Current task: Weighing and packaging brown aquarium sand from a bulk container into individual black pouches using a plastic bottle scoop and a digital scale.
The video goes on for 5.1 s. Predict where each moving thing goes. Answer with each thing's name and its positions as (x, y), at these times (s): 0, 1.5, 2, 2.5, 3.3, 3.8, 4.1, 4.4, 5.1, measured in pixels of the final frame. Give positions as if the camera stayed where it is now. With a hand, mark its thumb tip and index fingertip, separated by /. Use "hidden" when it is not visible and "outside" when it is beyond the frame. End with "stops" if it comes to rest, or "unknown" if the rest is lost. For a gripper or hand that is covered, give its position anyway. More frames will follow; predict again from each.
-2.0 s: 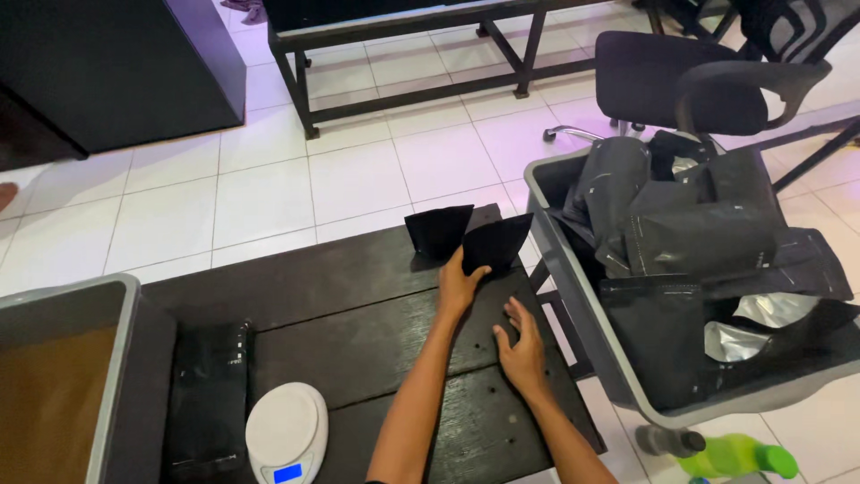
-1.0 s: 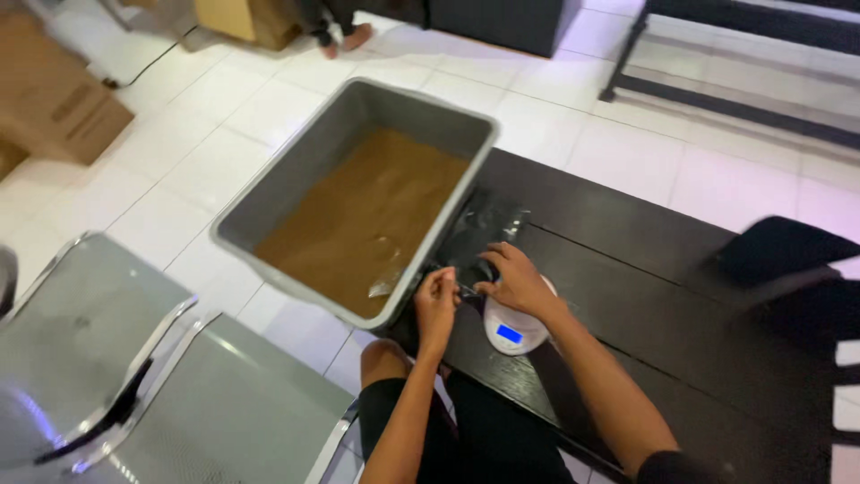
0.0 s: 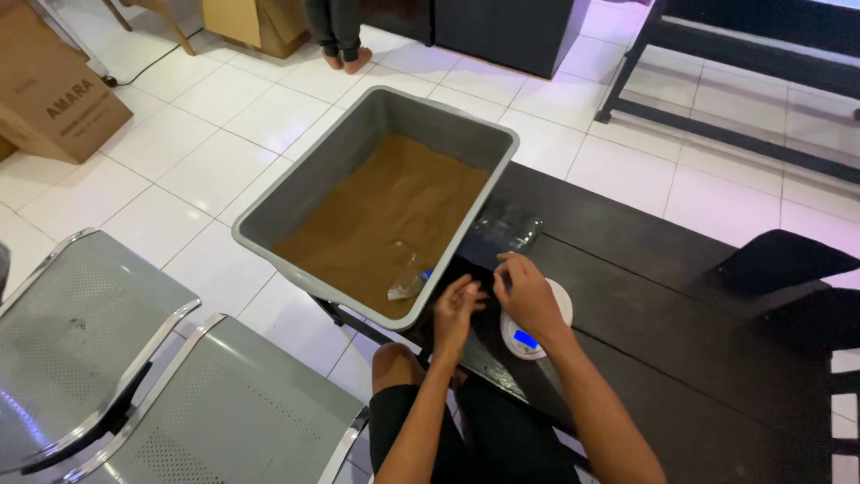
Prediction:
black pouch with silver lining: (481, 263) (503, 250) (506, 250) (539, 277) (542, 286) (537, 306) (538, 303) (546, 298) (562, 288)
left hand: (475, 286)/(471, 277) (530, 281)/(522, 284) (562, 295)/(555, 299) (505, 264)/(481, 241) (508, 261)/(489, 260) (500, 273)/(490, 276) (487, 282)/(475, 287) (487, 294)/(475, 294) (499, 258)/(495, 271)
right hand: (497, 276)/(500, 275) (533, 279)/(537, 283) (559, 296)/(555, 263) (594, 327)/(587, 282) (578, 351)/(587, 297) (580, 327)/(557, 326) (591, 333)/(578, 351) (606, 330)/(591, 328) (601, 340)/(596, 332)

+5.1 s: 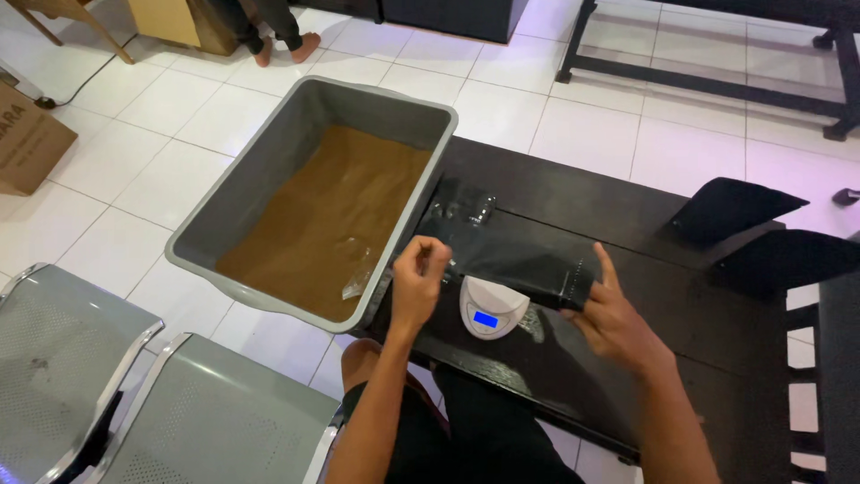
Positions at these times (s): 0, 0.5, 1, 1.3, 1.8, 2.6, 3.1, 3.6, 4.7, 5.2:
black pouch with silver lining: (517, 265) (523, 267) (527, 274) (447, 259) (260, 224) (254, 224) (291, 221) (261, 216) (253, 221) (252, 224)
clear plastic bottle scoop with blue cap: (357, 278) (357, 278) (357, 278) (357, 278) (357, 278) (339, 253) (357, 152) hidden hidden (332, 232)
left hand: (446, 243)/(445, 256) (461, 252)/(445, 269) (530, 329)/(527, 222) (473, 305)/(457, 214) (272, 213)/(231, 217) (268, 216)/(229, 212) (305, 217)/(263, 199) (284, 223)/(232, 209) (275, 223)/(224, 214) (261, 227)/(224, 208)
right hand: (560, 312)/(554, 304) (558, 310)/(565, 313) (540, 309)/(564, 300) (505, 278)/(486, 263) (383, 252)/(386, 242) (369, 246)/(333, 237) (382, 159)/(369, 140) (328, 213)/(327, 214) (273, 233)/(264, 232) (353, 226)/(336, 225)

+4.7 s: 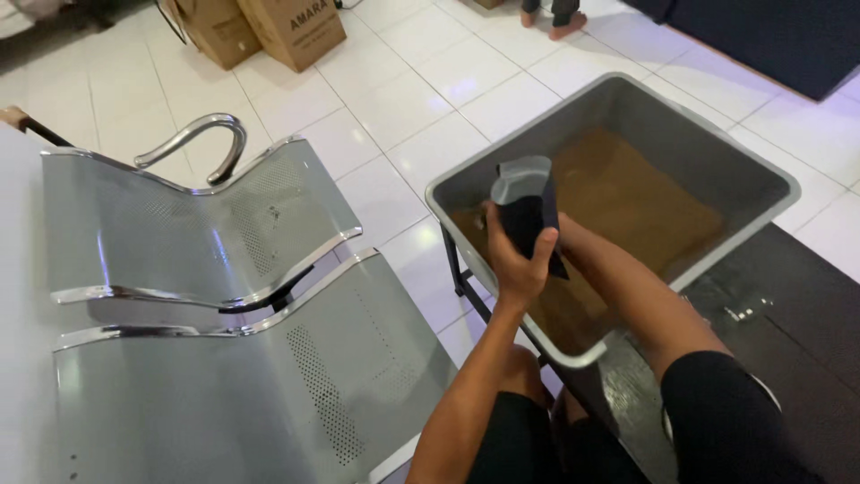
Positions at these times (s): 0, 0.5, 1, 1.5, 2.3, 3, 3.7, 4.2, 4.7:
black pouch with silver lining: (527, 212) (519, 212) (519, 209) (527, 205) (561, 224) (567, 222) (551, 206) (577, 226) (563, 216)
clear plastic bottle scoop with blue cap: hidden (556, 242) (571, 247) (589, 253) (656, 198) (649, 177) (577, 276) (676, 195) (669, 166)
left hand: (552, 228)/(499, 191) (530, 222)/(498, 184) (532, 217)/(498, 180) (543, 214)/(504, 176) (586, 248)/(544, 188) (587, 242)/(555, 189) (565, 227)/(530, 177) (585, 256)/(571, 194) (575, 235)/(551, 183)
right hand: (494, 211)/(486, 206) (573, 243)/(555, 232) (540, 267)/(533, 252) (603, 249)/(606, 252) (685, 192)/(667, 186) (673, 171)/(660, 146) (590, 291)/(576, 280) (709, 177)/(695, 169) (718, 148)/(688, 137)

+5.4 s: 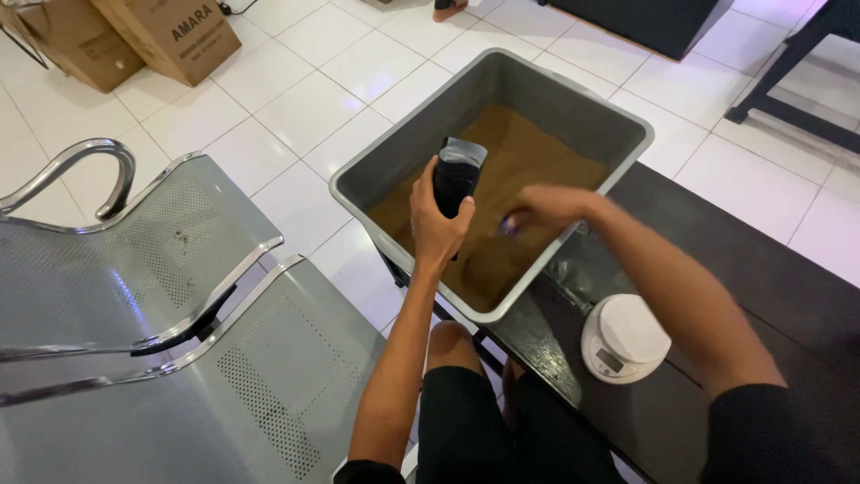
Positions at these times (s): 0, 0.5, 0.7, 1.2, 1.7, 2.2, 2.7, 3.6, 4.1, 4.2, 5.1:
black pouch with silver lining: (456, 183) (480, 194) (480, 195) (446, 180) (460, 183) (479, 198) (459, 183) (474, 194) (476, 198) (471, 193) (463, 185)
clear plastic bottle scoop with blue cap: (500, 233) (535, 149) (506, 162) (502, 216) (507, 222) (522, 154) (538, 156) (541, 158) (500, 161) (515, 132) (519, 216)
left hand: (471, 204)/(435, 157) (493, 221)/(466, 167) (493, 221)/(466, 166) (461, 200)/(420, 159) (473, 207)/(440, 160) (494, 221)/(467, 168) (474, 206)/(438, 159) (486, 216)/(460, 165) (489, 221)/(465, 169) (478, 211)/(459, 165) (475, 207)/(447, 159)
right hand: (498, 227)/(503, 233) (561, 128)/(552, 124) (522, 149)/(510, 138) (511, 203)/(506, 198) (513, 210)/(508, 213) (545, 131)/(539, 126) (554, 140)/(547, 135) (567, 136)/(557, 136) (526, 144)/(508, 136) (553, 108)/(529, 107) (514, 212)/(509, 212)

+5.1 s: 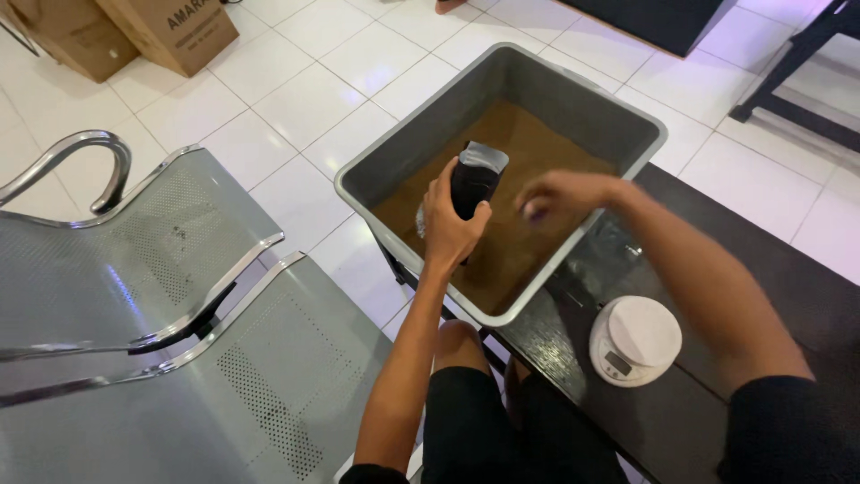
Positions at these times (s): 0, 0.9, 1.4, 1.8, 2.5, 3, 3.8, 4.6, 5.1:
black pouch with silver lining: (473, 186) (479, 191) (468, 186) (572, 176) (668, 292) (657, 305) (657, 305) (598, 246) (586, 247)
clear plastic bottle scoop with blue cap: (527, 216) (528, 124) (484, 255) stops
left hand: (485, 209)/(456, 158) (487, 210)/(466, 163) (487, 199)/(446, 155) (552, 179)/(548, 148) (640, 281)/(659, 276) (587, 292)/(595, 258) (610, 301)/(614, 277) (567, 263)/(572, 261) (563, 268)/(566, 268)
right hand: (523, 214)/(518, 213) (553, 112)/(545, 98) (488, 239)/(494, 208) (615, 195)/(619, 195) (692, 312)/(687, 317) (737, 350)/(722, 332) (675, 338)/(684, 324) (622, 302)/(672, 261) (618, 289)/(647, 239)

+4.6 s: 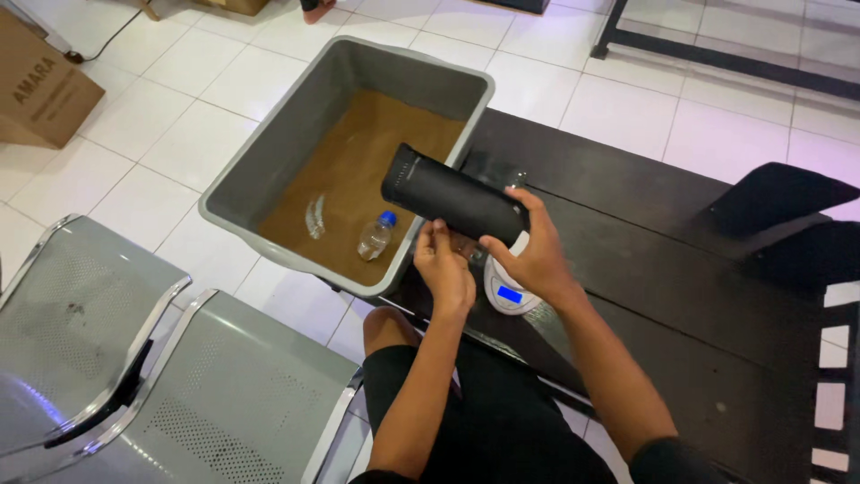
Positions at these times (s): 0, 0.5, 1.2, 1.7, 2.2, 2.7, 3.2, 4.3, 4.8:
black pouch with silver lining: (454, 196) (436, 199) (431, 200) (425, 202) (460, 212) (533, 242) (528, 244) (505, 230) (427, 214)
left hand: (437, 219)/(441, 217) (439, 226)/(442, 225) (440, 225)/(440, 223) (439, 228)/(438, 219) (438, 228)/(441, 220) (501, 233)/(502, 219) (420, 247)/(437, 243) (481, 239)/(484, 233) (442, 242)/(445, 238)
right hand: (484, 239)/(512, 190) (469, 227)/(474, 176) (459, 228)/(468, 174) (452, 230)/(456, 175) (506, 233)/(500, 227) (553, 257)/(553, 244) (604, 263)/(594, 251) (543, 253)/(544, 252) (476, 232)/(483, 201)

